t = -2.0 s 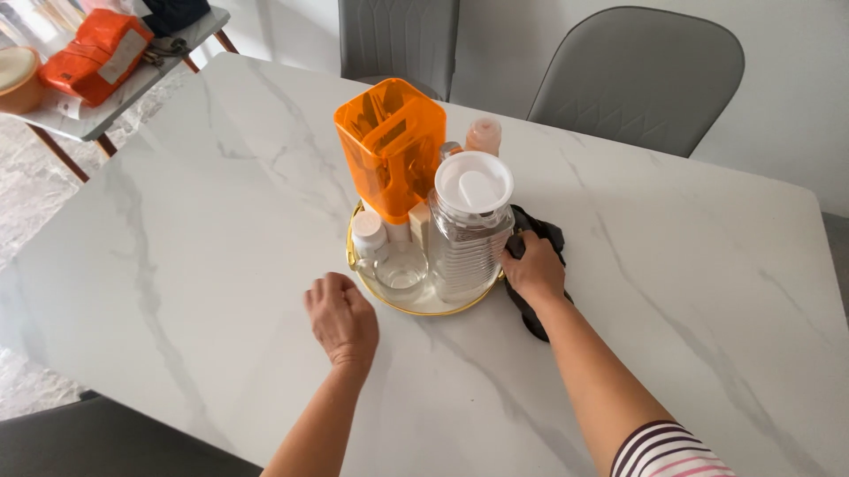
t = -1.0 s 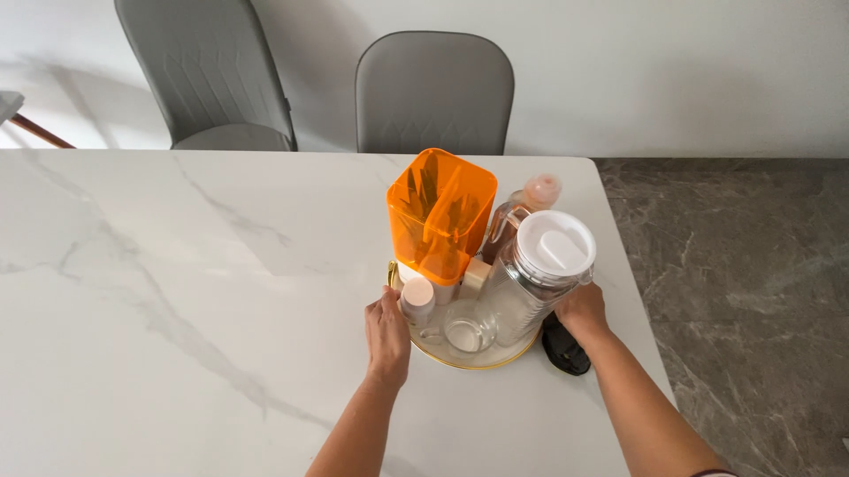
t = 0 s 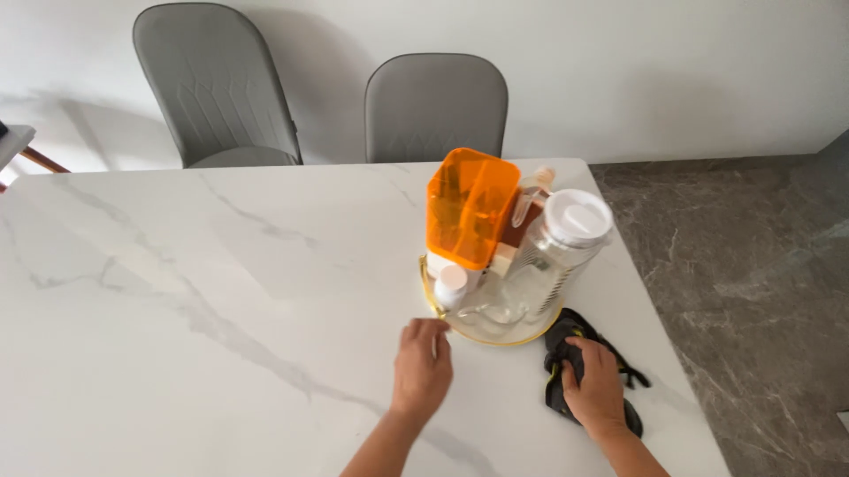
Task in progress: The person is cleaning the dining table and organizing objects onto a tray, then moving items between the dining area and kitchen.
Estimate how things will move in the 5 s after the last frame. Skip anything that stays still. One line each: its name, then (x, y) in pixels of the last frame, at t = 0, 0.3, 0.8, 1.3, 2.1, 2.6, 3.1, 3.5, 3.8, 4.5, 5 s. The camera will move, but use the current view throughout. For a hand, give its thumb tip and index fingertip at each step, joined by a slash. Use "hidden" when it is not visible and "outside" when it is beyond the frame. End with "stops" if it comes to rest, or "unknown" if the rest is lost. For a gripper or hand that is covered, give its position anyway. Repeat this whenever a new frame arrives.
squeeze bottle of brown sauce: (524, 212) (524, 212) (524, 212) (494, 228) (502, 216) (492, 214) stops
grey padded dining chair: (436, 111) (436, 111) (436, 111) (436, 111) (436, 111) (436, 111) (433, 140) (414, 168) (391, 184) (410, 196) (392, 209)
left hand: (439, 337)/(445, 329) (533, 362)/(545, 352) (636, 309)/(624, 277) (584, 252)/(557, 234) (540, 192)/(527, 192) (483, 100)/(466, 97) (427, 109)/(411, 125) (396, 111)/(390, 133) (410, 130)/(412, 156) (465, 188)/(484, 199) (454, 194)/(468, 209)
right hand: (561, 366)/(570, 340) (571, 340)/(570, 332) (581, 227)/(579, 227) (508, 205)/(506, 215) (521, 219)/(492, 195) (475, 77)/(459, 74) (390, 101)/(370, 101) (357, 136)/(346, 143) (356, 160)/(338, 160) (353, 171)/(348, 173) (322, 190)/(322, 201)

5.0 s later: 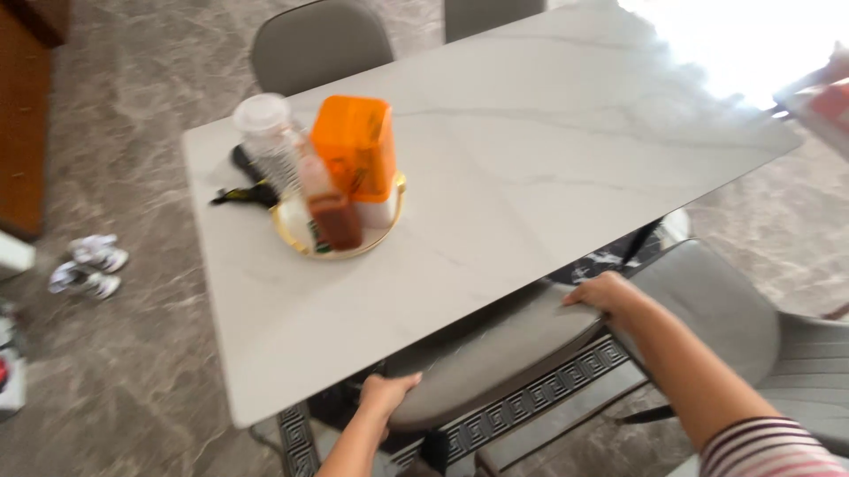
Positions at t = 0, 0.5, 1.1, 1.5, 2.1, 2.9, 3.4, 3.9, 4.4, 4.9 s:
black and yellow cleaning cloth: (249, 182) (249, 182) (249, 182) (249, 182) (249, 182) (249, 182) (249, 182) (249, 182) (292, 167) (301, 161)
grey padded dining chair: (494, 355) (539, 332) (542, 306) stops
grey padded dining chair: (756, 338) (756, 338) (840, 398) (822, 325) (758, 236) (685, 220) hidden hidden hidden hidden
left hand: (419, 377)/(399, 388) (510, 330)/(484, 332) (842, 407)/outside (766, 354)/(726, 384) (665, 273)/(665, 281) (601, 247)/(590, 251) (393, 279)/(394, 271) (230, 276)/(227, 267) (221, 187)/(223, 180) (237, 129)/(245, 124)
right hand: (573, 305)/(565, 302) (601, 283)/(603, 300) outside outside outside (737, 203)/(731, 198) (427, 228)/(406, 216) (247, 241)/(233, 218) (278, 177)/(285, 156) (285, 156)/(301, 140)

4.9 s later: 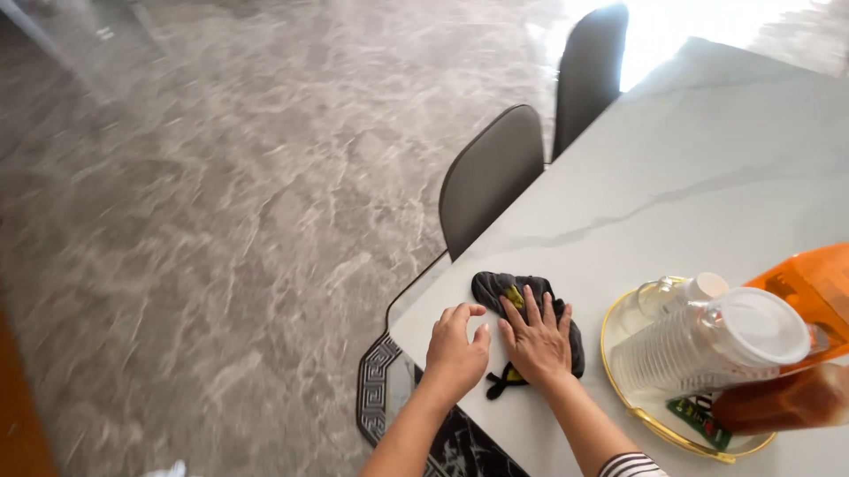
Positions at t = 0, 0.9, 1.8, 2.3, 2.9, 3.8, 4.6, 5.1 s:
black and yellow cleaning cloth: (528, 325) (548, 266) (630, 187) (649, 232) (662, 201) (702, 83) (774, 77) (706, 14)
left hand: (484, 327)/(480, 313) (510, 183)/(519, 178) (652, 141)/(658, 150) (679, 147)/(681, 161) (670, 159)/(677, 172) (702, 77)/(712, 84) outside (758, 13)/(769, 11)
right hand: (499, 323)/(503, 294) (535, 244)/(569, 247) (627, 193)/(654, 192) (644, 258)/(674, 273) (660, 241)/(685, 231) (682, 102)/(703, 109) (786, 96)/(806, 109) (695, 24)/(702, 28)

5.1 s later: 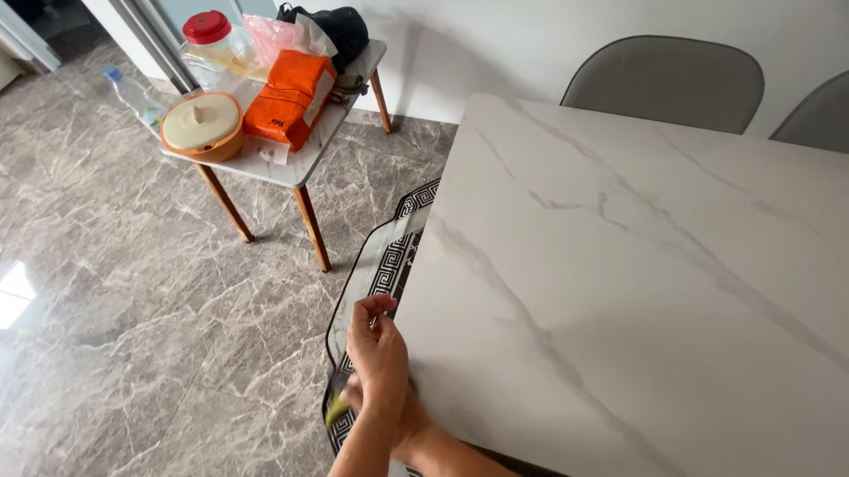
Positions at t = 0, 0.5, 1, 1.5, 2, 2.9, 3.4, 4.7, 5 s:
black and yellow cleaning cloth: (348, 400) (461, 290) (520, 257) (519, 142) (453, 152) (264, 161) (229, 184) (198, 195) (83, 217)
orange container with cream lid: (202, 126) (202, 126) (202, 126) (202, 126) (202, 126) (202, 126) (217, 137) (157, 166) (25, 207)
clear water bottle with blue cap: (133, 97) (133, 97) (133, 97) (133, 97) (133, 97) (133, 97) (133, 97) outside outside
left hand: (381, 317)/(388, 303) (376, 299)/(386, 282) (383, 244)/(398, 231) (427, 150)/(436, 144) (419, 139)/(429, 135) (211, 154)/(214, 149) (189, 162)/(183, 165) outside outside
right hand: (348, 410)/(348, 393) (446, 305)/(458, 281) (510, 261)/(524, 245) (499, 138)/(526, 130) (469, 142)/(458, 129) (260, 137)/(268, 151) (226, 162)/(228, 179) (198, 173)/(197, 177) (84, 202)/(86, 207)

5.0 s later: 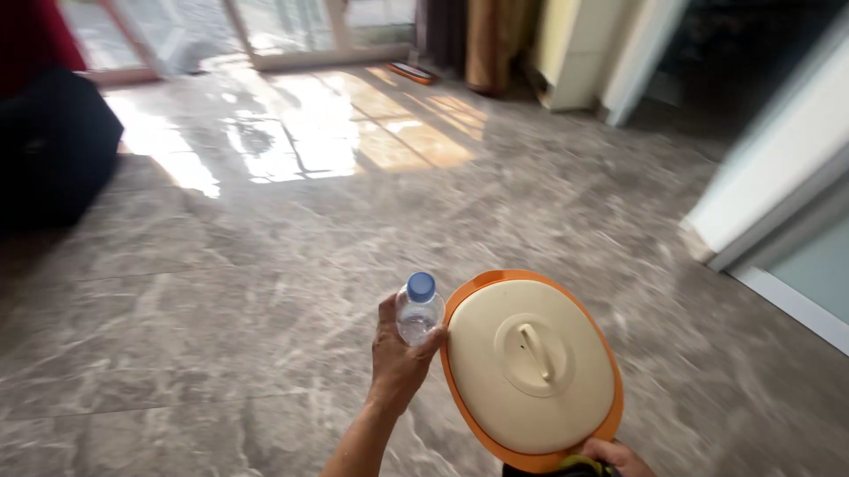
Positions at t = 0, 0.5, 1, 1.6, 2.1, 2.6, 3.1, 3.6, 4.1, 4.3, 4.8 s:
black and yellow cleaning cloth: (564, 468) (446, 272) (471, 314) (518, 393) outside outside (530, 159) (359, 39) (264, 7) outside outside
orange container with cream lid: (531, 368) (382, 238) (350, 213) (472, 254) (678, 423) (652, 326) (444, 125) (287, 40) (200, 11) outside outside
clear water bottle with blue cap: (419, 311) (229, 169) (260, 101) (474, 105) (758, 251) (677, 161) (380, 17) outside outside outside outside
left hand: (444, 329)/(407, 294) (265, 190)/(239, 183) (291, 138)/(287, 117) (482, 150)/(498, 125) (738, 299)/(763, 277) (671, 208)/(678, 181) (403, 51)/(392, 39) (221, 4)/(201, 6) outside outside outside
right hand: (583, 457)/(579, 462) (439, 258)/(436, 265) (439, 273)/(432, 273) (519, 361)/(513, 353) outside (764, 448)/(740, 425) (518, 130)/(509, 134) (336, 31)/(334, 36) (256, 13)/(243, 5) outside outside

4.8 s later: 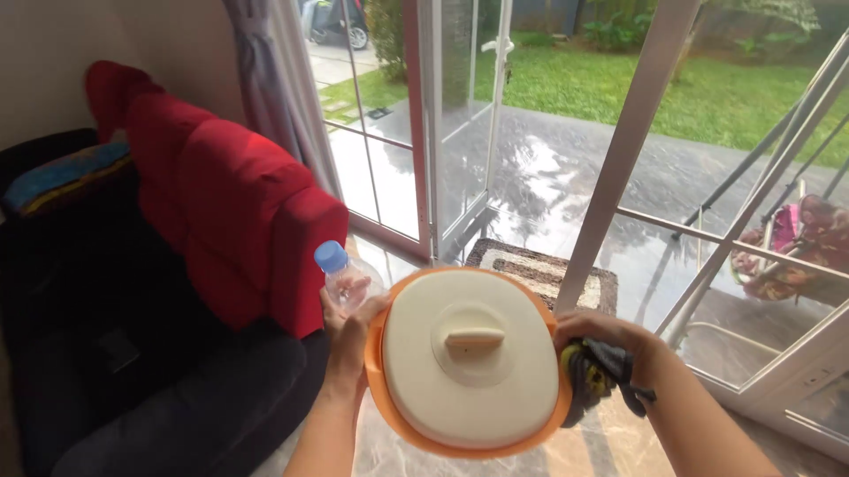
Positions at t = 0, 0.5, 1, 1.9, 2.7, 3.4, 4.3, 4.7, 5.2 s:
black and yellow cleaning cloth: (597, 376) outside (791, 129) outside outside outside outside outside outside
orange container with cream lid: (468, 359) (762, 149) (731, 105) (809, 86) outside outside outside outside outside
clear water bottle with blue cap: (348, 281) (685, 91) (684, 54) (773, 47) outside outside outside outside outside
left hand: (384, 296)/(353, 279) (714, 101)/(680, 97) (704, 61)/(680, 58) (791, 50)/(772, 50) outside outside outside outside outside
right hand: (557, 341)/(546, 343) (817, 150)/(804, 156) (771, 116)/(766, 123) outside/(848, 100) outside outside outside outside outside

